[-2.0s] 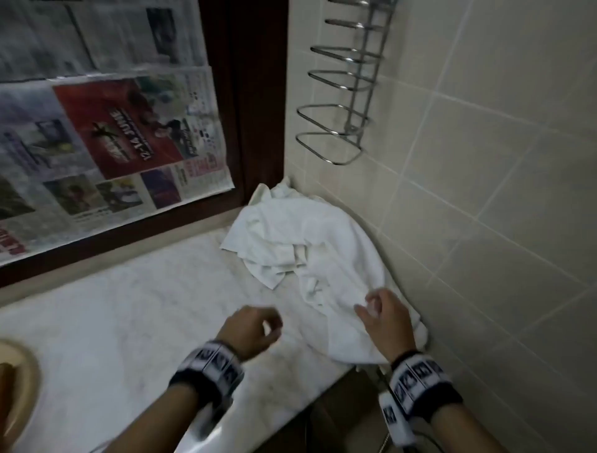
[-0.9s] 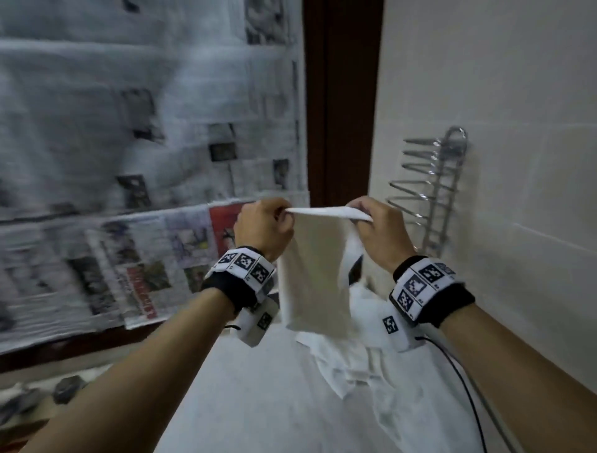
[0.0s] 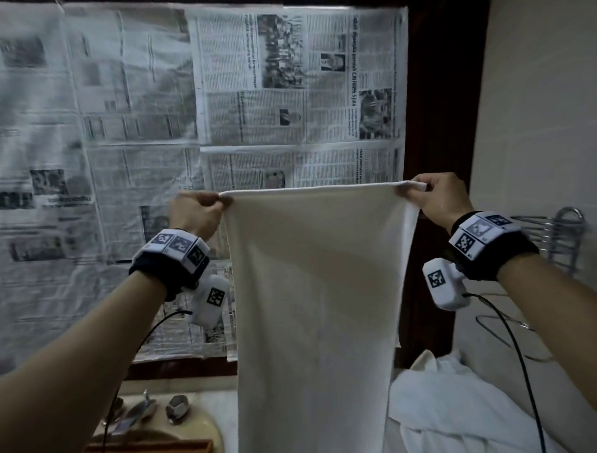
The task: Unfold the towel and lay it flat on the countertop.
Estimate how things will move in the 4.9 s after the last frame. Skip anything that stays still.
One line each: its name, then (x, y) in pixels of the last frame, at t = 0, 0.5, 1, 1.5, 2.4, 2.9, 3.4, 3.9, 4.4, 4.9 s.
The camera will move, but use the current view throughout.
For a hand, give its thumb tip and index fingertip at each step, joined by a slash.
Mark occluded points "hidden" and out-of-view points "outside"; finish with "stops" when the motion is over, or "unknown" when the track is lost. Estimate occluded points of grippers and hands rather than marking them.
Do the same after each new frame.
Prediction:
white hand towel: (317, 322) (306, 321) (311, 353) outside outside stops
left hand: (228, 195)/(225, 193) (206, 169)/(208, 183) (230, 200)/(220, 209) (259, 353)/(263, 363) outside outside outside outside outside outside
right hand: (394, 186)/(405, 200) (400, 161)/(397, 177) (390, 195)/(390, 198) (363, 354)/(364, 360) outside outside outside outside outside outside

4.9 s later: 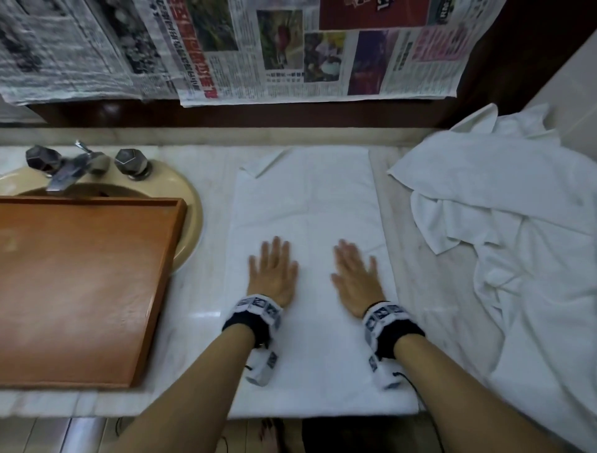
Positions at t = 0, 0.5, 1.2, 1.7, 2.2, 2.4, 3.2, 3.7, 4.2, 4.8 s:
left hand: (295, 263)/(284, 242) (259, 220)/(238, 210) (299, 188)/(290, 174) (291, 172)/(282, 165) (292, 167)/(292, 157) (263, 165)/(257, 152) (257, 193)/(243, 179) (303, 257)/(297, 235) (298, 307)/(293, 280) (259, 321)/(245, 293)
right hand: (331, 275)/(334, 247) (361, 225)/(378, 208) (328, 195)/(335, 176) (324, 188)/(327, 169) (313, 176)/(313, 158) (332, 169)/(338, 152) (355, 199)/(370, 179) (323, 279)/(328, 253) (326, 316)/(331, 283) (352, 339)/(370, 309)

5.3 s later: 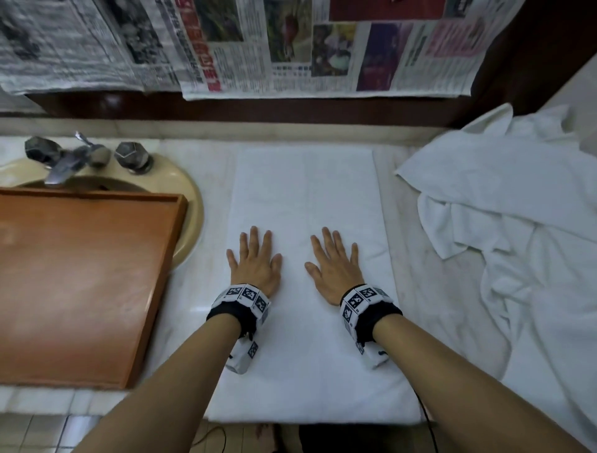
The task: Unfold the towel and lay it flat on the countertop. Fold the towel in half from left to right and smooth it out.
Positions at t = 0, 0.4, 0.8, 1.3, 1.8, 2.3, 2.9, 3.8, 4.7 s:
white hand towel: (308, 271) (308, 271) (308, 271) (313, 271) (297, 271) (283, 257) (281, 262) (286, 263) (278, 272)
left hand: (278, 254)/(267, 231) (273, 209)/(262, 193) (272, 206)/(262, 191) (273, 205)/(263, 189) (349, 214)/(341, 224) (305, 182)/(297, 198) (239, 204)/(236, 220) (234, 202)/(235, 212) (234, 196)/(227, 207)
right hand: (309, 262)/(315, 236) (335, 193)/(332, 178) (364, 162)/(363, 144) (366, 145)/(364, 154) (323, 128)/(317, 128) (306, 122)/(296, 126) (256, 144)/(255, 145) (251, 198)/(240, 175) (288, 226)/(287, 207)

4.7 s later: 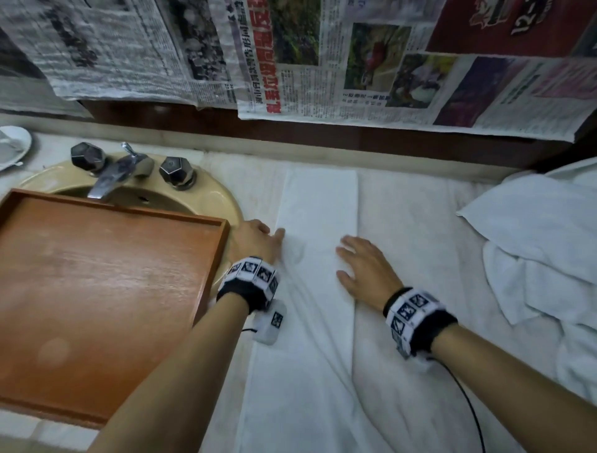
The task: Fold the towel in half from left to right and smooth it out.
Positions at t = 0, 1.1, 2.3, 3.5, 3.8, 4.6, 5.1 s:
white hand towel: (312, 304) (309, 332) (305, 330) (302, 327) (302, 326) (303, 327) (304, 316)
left hand: (281, 228)/(272, 239) outside outside (247, 443)/(236, 449) (250, 421)/(242, 436) (260, 357)/(259, 349) (269, 303)/(262, 299)
right hand: (337, 267)/(336, 244) (349, 360)/(340, 327) (340, 402)/(355, 356) outside (325, 444)/(341, 423) (342, 366)/(341, 345) (334, 324)/(338, 310)

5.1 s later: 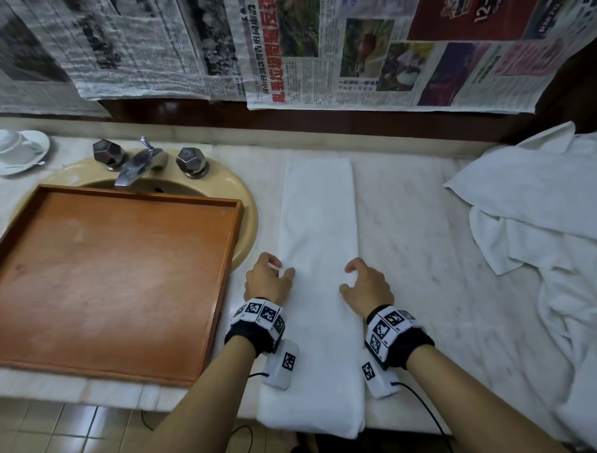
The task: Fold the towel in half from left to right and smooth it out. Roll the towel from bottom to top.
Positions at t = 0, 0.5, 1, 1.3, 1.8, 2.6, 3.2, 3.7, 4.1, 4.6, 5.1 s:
white hand towel: (317, 280) (316, 272) (318, 260) (331, 250) (334, 254) (336, 276) stops
left hand: (286, 268)/(279, 266) (283, 235)/(277, 233) (280, 219)/(280, 218) (297, 208)/(297, 208) (299, 186)/(302, 188) (296, 247)/(283, 227) (317, 316)/(314, 285) (293, 331)/(290, 325) (302, 342)/(294, 348) (303, 379)/(286, 385) (289, 384)/(283, 396)
right hand: (345, 283)/(347, 272) (348, 244)/(346, 238) (352, 226)/(350, 221) (368, 219)/(364, 212) (366, 200)/(363, 194) (378, 259)/(391, 238) (357, 322)/(367, 290) (312, 314)/(291, 305) (300, 306)/(296, 312) (299, 304)/(294, 312) (297, 327)/(293, 333)

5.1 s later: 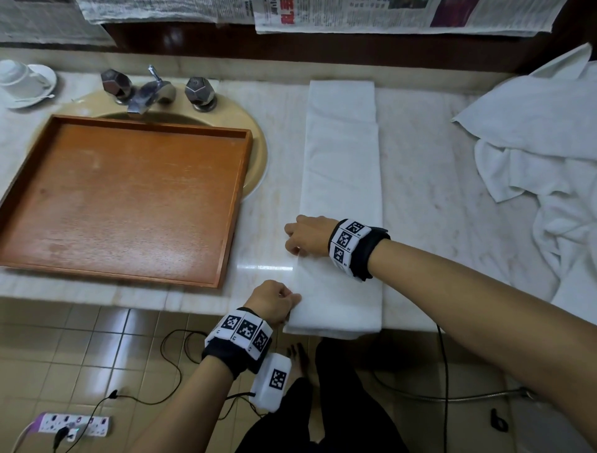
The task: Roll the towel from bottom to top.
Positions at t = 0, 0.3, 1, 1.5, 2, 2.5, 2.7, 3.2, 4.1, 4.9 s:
white hand towel: (341, 204) (340, 208) (339, 204) (339, 204) (339, 204) (331, 204) (330, 207) (330, 207) (331, 202) (333, 194)
left hand: (298, 292)/(293, 301) (294, 294)/(290, 307) (331, 235)/(308, 214) (351, 178)/(340, 160) (319, 153)/(303, 138) (325, 141)/(320, 120) (334, 135)/(329, 116) (320, 222)/(320, 197) (324, 273)/(317, 241) (318, 301)/(314, 229)
right hand: (306, 243)/(302, 250) (302, 242)/(299, 250) (352, 228)/(357, 201) (365, 200)/(359, 184) (363, 193)/(361, 167) (352, 149)/(359, 129) (348, 154)/(350, 131) (342, 236)/(347, 211) (341, 275)/(355, 243) (347, 310)/(358, 237)

